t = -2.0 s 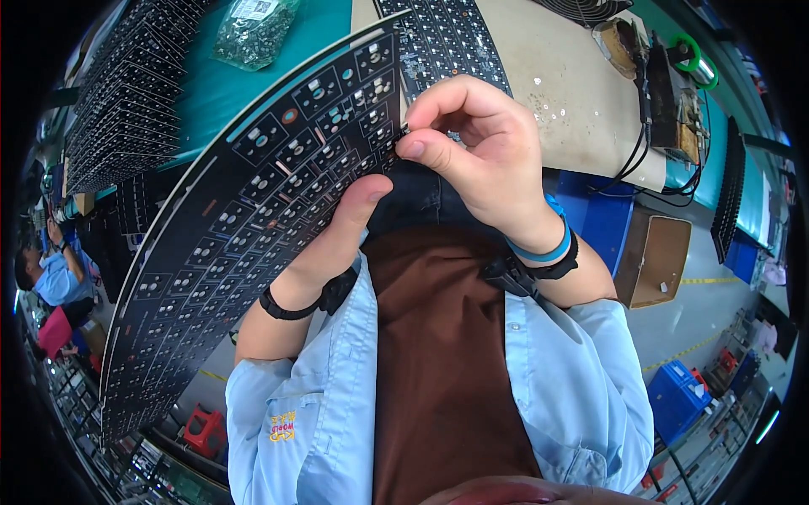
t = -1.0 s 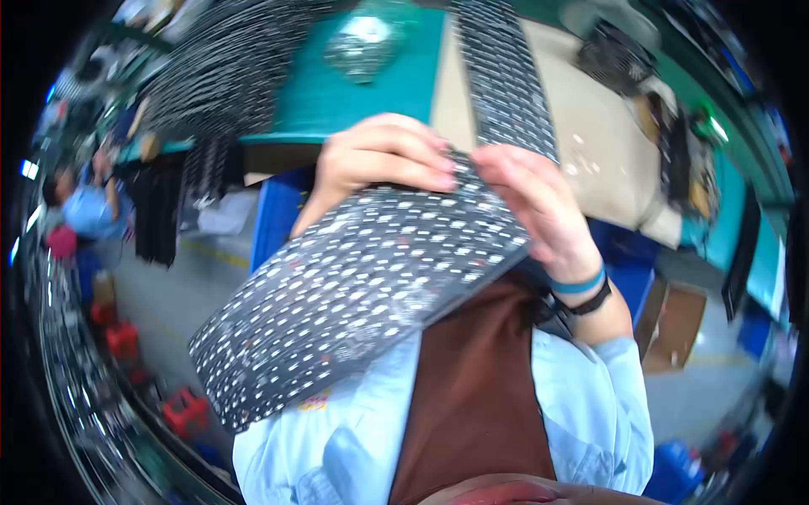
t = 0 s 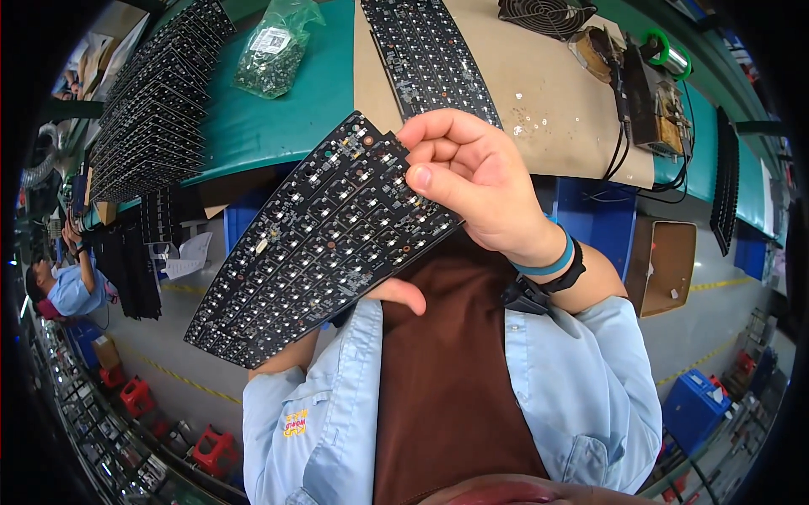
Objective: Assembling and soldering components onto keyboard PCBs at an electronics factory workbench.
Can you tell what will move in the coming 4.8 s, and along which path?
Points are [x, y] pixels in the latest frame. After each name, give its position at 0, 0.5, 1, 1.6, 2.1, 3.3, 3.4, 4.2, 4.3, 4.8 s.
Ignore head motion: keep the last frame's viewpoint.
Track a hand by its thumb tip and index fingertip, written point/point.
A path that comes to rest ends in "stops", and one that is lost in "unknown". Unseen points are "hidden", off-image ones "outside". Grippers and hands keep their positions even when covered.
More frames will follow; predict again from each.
black keyboard PCB: [322, 240] [235, 234] [215, 266] [263, 321] [334, 260] [368, 284] [368, 282] [361, 279] [361, 277] [355, 289]
left hand: [416, 279]/[412, 189] [367, 286]/[380, 175] [398, 203]/[407, 161] [391, 201]/[380, 139] [388, 176]/[374, 111] [389, 198]/[418, 151] [387, 195]/[416, 147] [389, 207]/[414, 150] [390, 213]/[411, 149] [389, 223]/[404, 173]
right hand: [415, 174]/[400, 137] [380, 164]/[370, 112] [427, 160]/[432, 118] [409, 155]/[406, 118] [418, 140]/[415, 108] [441, 146]/[438, 124] [441, 145]/[439, 127] [449, 143]/[441, 138] [451, 144]/[441, 139] [444, 156]/[434, 153]

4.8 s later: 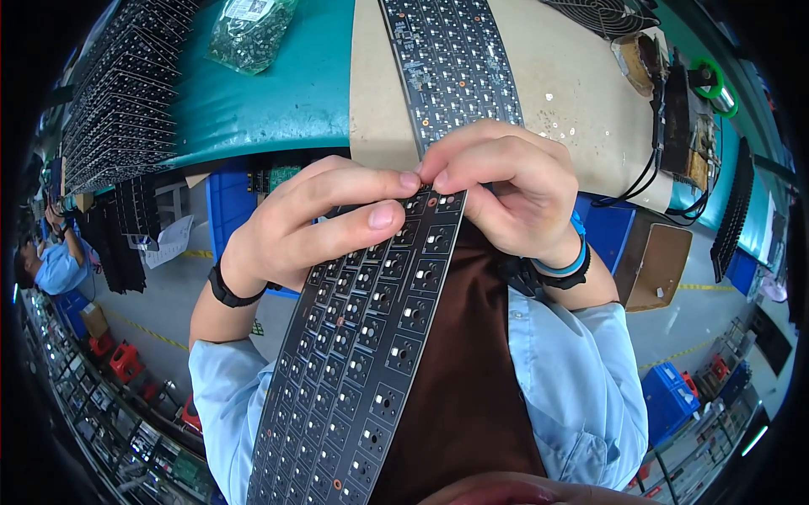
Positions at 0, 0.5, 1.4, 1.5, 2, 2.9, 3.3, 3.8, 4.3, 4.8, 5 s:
black keyboard PCB: [348, 343] [343, 340] [196, 209] [121, 211] hidden hidden hidden hidden hidden hidden [63, 415]
left hand: [385, 252]/[411, 213] [377, 245]/[415, 230] [368, 235]/[333, 97] [305, 237]/[238, 66] unknown
right hand: [460, 176]/[450, 179] [450, 174]/[448, 175] [431, 159]/[425, 127] [425, 144]/[412, 111] [477, 151]/[470, 131] [513, 146]/[507, 128] [516, 155]/[511, 138] [517, 150]/[509, 135] [515, 151]/[509, 134] [544, 133]/[503, 134] [541, 132]/[499, 133]

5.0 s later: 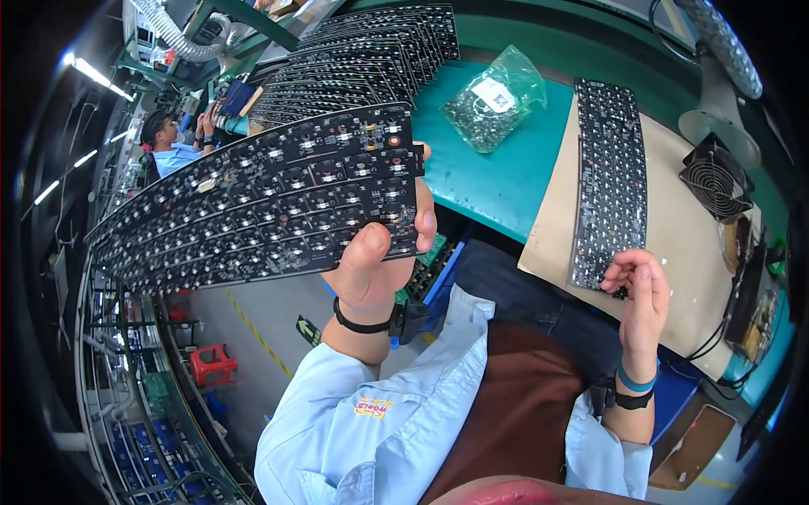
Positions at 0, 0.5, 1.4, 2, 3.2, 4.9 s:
black keyboard PCB: [253, 208] [367, 166] [522, 152] [523, 170] [525, 167] [505, 167]
soldering iron: [742, 252] [742, 252] [746, 287] [748, 319] [737, 285] [678, 280]
left hand: [377, 235]/[388, 134] [452, 192]/[457, 134] [578, 213]/[585, 169] [575, 229]/[574, 184] [574, 224]/[577, 178] [600, 218]/[609, 162]
right hand: [644, 262]/[620, 257] [658, 252]/[642, 238] [739, 329]/[747, 306] [738, 358]/[744, 333] [730, 284]/[744, 281] [641, 341]/[688, 305]

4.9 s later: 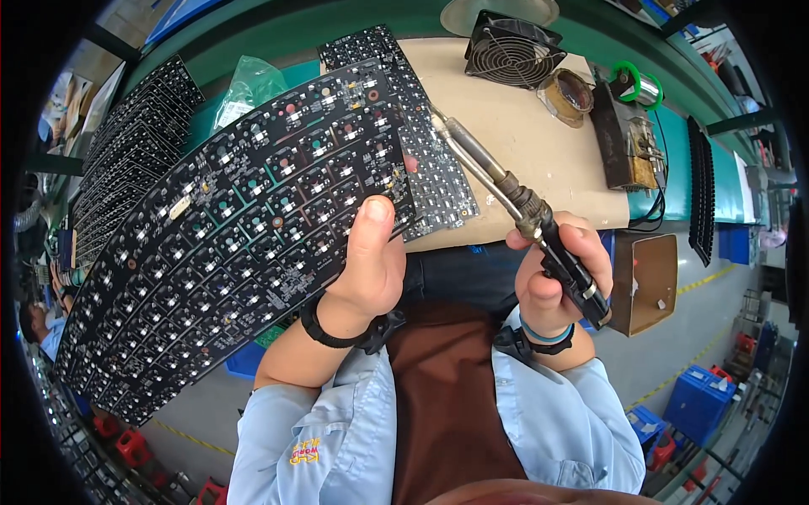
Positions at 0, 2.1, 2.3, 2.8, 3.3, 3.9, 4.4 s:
black keyboard PCB: [227, 240] [247, 188] [268, 153] [225, 259] [229, 257] stops
soldering iron: [533, 221] [515, 220] [539, 195] [505, 221] [494, 222] stops
left hand: [380, 207]/[358, 127] [315, 183]/[346, 130] [318, 161]/[315, 114] [358, 213]/[321, 145] [368, 220]/[336, 151] [367, 222]/[338, 157] [370, 222]/[332, 152]
right hand: [524, 300]/[563, 226] [493, 235]/[509, 187] [517, 219]/[534, 170] [494, 286]/[524, 216] [489, 291]/[521, 219] unknown

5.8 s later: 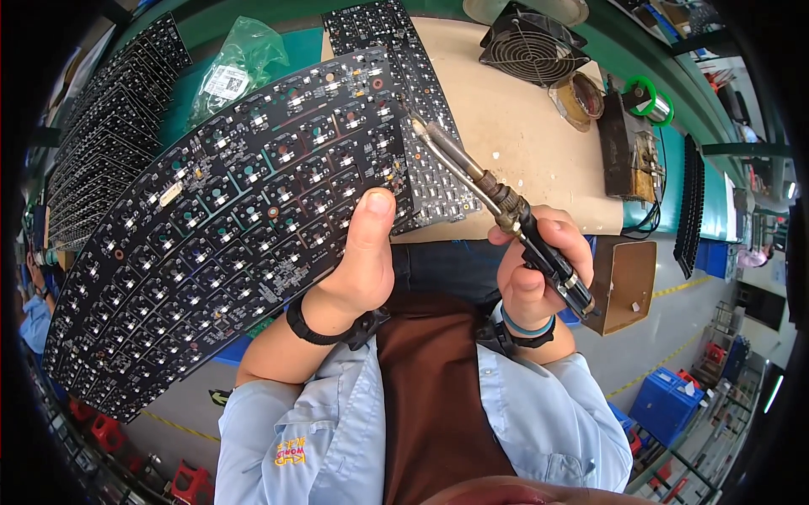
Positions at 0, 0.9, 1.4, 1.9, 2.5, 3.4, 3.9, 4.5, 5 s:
black keyboard PCB: [217, 234] [222, 233] [219, 232] [216, 232] [242, 204] [218, 231] stops
soldering iron: [518, 221] [511, 213] [509, 212] [511, 213] [613, 153] [523, 211] [518, 202] stops
left hand: [375, 196]/[332, 120] [383, 196]/[330, 117] [381, 200]/[328, 119] [374, 197]/[341, 124] [368, 180]/[310, 108] [372, 199]/[326, 128] [371, 202]/[321, 127] [379, 204]/[324, 129] [378, 205]/[333, 131]
right hand: [512, 297]/[544, 220] [510, 284]/[538, 212] [506, 283]/[536, 212] [508, 286]/[537, 212] [605, 173]/[620, 157] [519, 279]/[546, 215] [523, 271]/[541, 205] [522, 272]/[547, 195] [532, 279]/[550, 196]

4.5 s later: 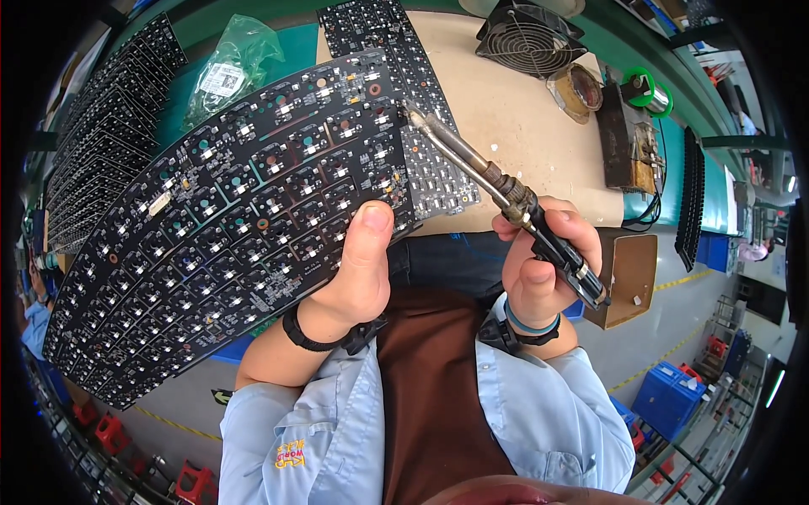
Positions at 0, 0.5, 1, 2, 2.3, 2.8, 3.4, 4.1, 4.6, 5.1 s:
black keyboard PCB: [215, 234] [217, 233] [218, 230] [222, 225] [180, 234] [171, 292] [155, 309] [103, 365] [73, 395] [143, 481]
soldering iron: [525, 212] [528, 214] [529, 218] [527, 218] [517, 210] [641, 185] [630, 153] [621, 133] stops
right hand: [523, 289]/[554, 209] [532, 297]/[557, 210] [533, 303]/[559, 215] [528, 300]/[553, 215] [530, 300]/[554, 214] [639, 215]/[646, 187] [637, 190]/[633, 163] [585, 168]/[554, 122] [518, 212]/[494, 171] [497, 225]/[476, 190]

